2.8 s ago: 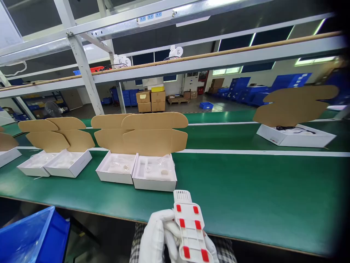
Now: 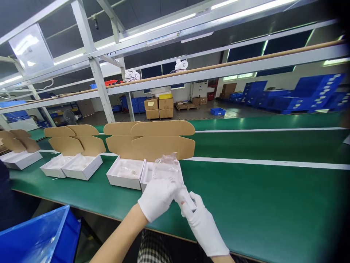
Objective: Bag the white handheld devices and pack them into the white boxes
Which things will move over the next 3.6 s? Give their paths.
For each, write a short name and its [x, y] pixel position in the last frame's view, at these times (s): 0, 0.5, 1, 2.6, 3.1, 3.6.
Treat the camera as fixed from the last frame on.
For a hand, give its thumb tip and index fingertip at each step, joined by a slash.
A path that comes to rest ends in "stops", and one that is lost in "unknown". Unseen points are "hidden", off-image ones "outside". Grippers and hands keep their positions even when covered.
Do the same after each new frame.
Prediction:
white handheld device with red pads and black cord: [184, 199] [180, 195] [176, 192] [162, 201] [162, 192] [163, 167]
clear plastic bag: [167, 172] [168, 178] [170, 185] [156, 192] [155, 187] [158, 165]

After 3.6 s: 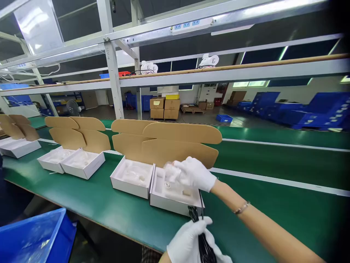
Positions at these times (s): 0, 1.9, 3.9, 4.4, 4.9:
white handheld device with red pads and black cord: [175, 175] [226, 146] outside stops
white box with open brown lid: [178, 172] [229, 138] outside stops
white box with open brown lid: [86, 150] [89, 156] [137, 161] stops
left hand: [198, 219]/[209, 223] [98, 163]/[100, 162] unknown
right hand: [180, 177]/[175, 166] [217, 158]/[218, 153] unknown

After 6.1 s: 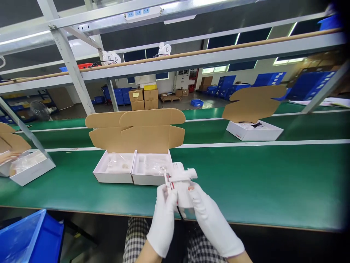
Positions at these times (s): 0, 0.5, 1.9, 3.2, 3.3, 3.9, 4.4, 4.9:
white handheld device with red pads and black cord: [180, 184] [172, 190] [183, 190] [178, 192] [181, 190] [181, 182] [177, 180] [169, 185]
clear plastic bag: [154, 166] [154, 166] [158, 166] [165, 165] [171, 168] [180, 178] [177, 180] [167, 184]
left hand: [177, 187]/[179, 184] [170, 186]/[183, 187] [155, 163]/[155, 163] [162, 188]/[171, 187] [155, 185]/[164, 186] [168, 198]/[170, 200] [168, 189]/[171, 192] [167, 180]/[178, 180]
right hand: [188, 186]/[178, 181] [180, 200]/[181, 187] [182, 198]/[173, 198] [180, 192]/[176, 196] [191, 187]/[179, 194] [189, 185]/[178, 190] [173, 186]/[176, 175] [184, 195]/[183, 187]

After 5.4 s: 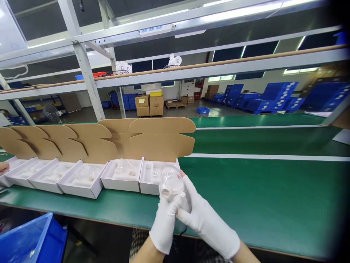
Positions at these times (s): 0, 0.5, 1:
white handheld device with red pads and black cord: [173, 189] [163, 156] [163, 170]
clear plastic bag: [173, 186] [161, 153] [162, 169]
left hand: [180, 195]/[171, 176] [170, 187]/[192, 198] [155, 187]/[159, 196]
right hand: [179, 203]/[183, 170] [163, 163]/[159, 153] [169, 175]/[161, 168]

